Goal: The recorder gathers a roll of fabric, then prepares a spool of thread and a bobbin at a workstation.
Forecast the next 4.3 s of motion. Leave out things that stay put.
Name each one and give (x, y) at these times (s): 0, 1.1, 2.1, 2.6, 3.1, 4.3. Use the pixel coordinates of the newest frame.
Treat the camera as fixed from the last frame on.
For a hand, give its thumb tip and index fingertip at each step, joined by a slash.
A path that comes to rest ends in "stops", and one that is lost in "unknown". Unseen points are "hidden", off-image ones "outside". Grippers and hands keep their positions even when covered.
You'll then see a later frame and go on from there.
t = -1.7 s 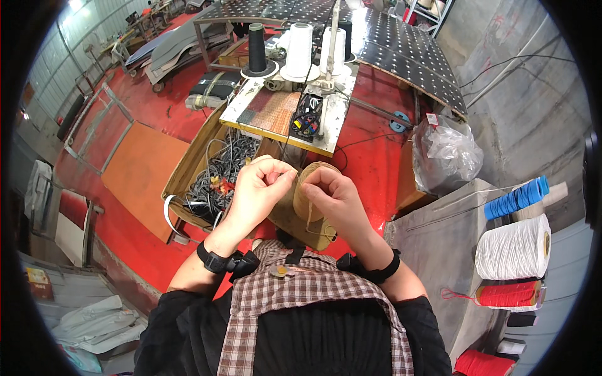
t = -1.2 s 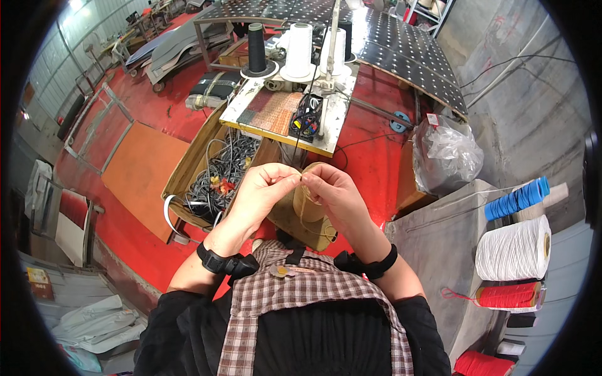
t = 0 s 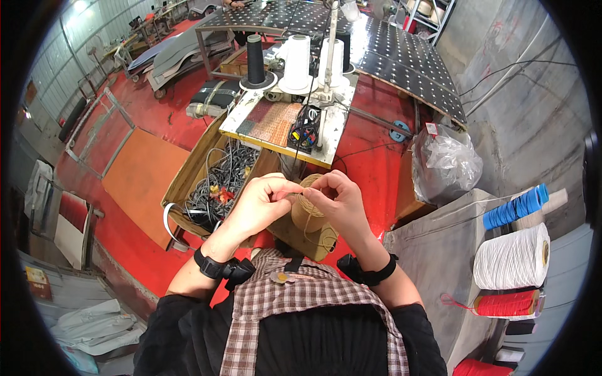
tan thread strand: (307, 203) (320, 197) (321, 224) hidden hidden hidden
left hand: (294, 201)/(302, 193) (302, 197)/(303, 195) (146, 263)/(144, 243) (124, 265)/(125, 257) (142, 301)/(146, 303) (89, 263)/(91, 262)
right hand: (306, 192)/(314, 192) (326, 188)/(351, 201) (320, 226)/(332, 216) (200, 240)/(202, 233) (149, 230)/(151, 231) (100, 195)/(104, 196)

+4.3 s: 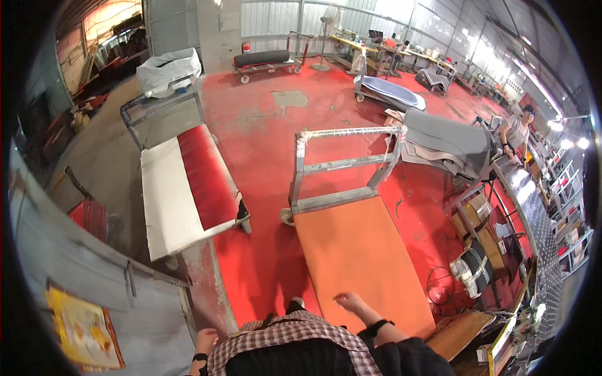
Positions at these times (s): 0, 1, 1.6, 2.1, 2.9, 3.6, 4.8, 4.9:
left hand: (217, 334)/(218, 331) (222, 182)/(223, 183) (251, 141)/(251, 142) (260, 123)/(263, 124) (314, 109)/(315, 111) (398, 106)/(400, 108) (472, 132)/(474, 137) (474, 134)/(476, 139)
right hand: (335, 299)/(335, 299) (312, 173)/(315, 172) (307, 149)/(322, 148) (325, 139)/(339, 139) (373, 101)/(378, 101) (415, 104)/(417, 105) (469, 110)/(470, 108) (471, 111)/(471, 109)

